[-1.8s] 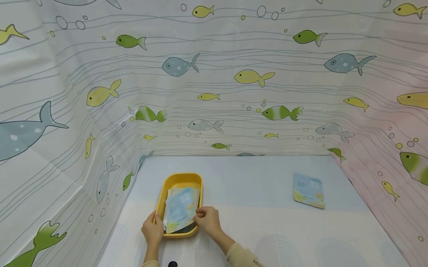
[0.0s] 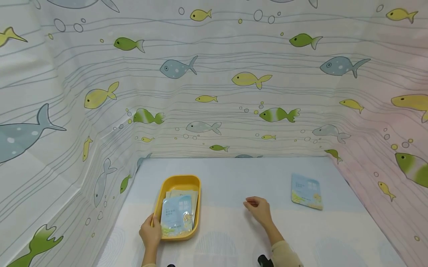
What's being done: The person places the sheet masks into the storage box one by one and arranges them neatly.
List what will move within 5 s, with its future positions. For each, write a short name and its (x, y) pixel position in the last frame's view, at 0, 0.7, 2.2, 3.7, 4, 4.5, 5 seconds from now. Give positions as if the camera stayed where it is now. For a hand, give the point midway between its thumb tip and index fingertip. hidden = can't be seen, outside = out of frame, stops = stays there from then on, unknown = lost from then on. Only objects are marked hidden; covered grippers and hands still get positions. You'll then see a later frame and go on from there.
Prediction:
light blue sheet mask packet: (306, 191) (306, 191) (305, 192) (273, 195) (261, 194) (235, 194) (211, 198)
right hand: (242, 202) (297, 197) (315, 208) (285, 212) (272, 210) (247, 209) (224, 211)

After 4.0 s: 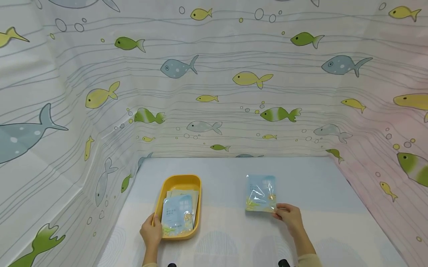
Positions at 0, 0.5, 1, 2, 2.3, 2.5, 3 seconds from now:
light blue sheet mask packet: (261, 194) (236, 194) (212, 198) (194, 204) (192, 206) (190, 207) hidden
right hand: (273, 210) (247, 209) (224, 210) (205, 215) (201, 215) (198, 217) unknown

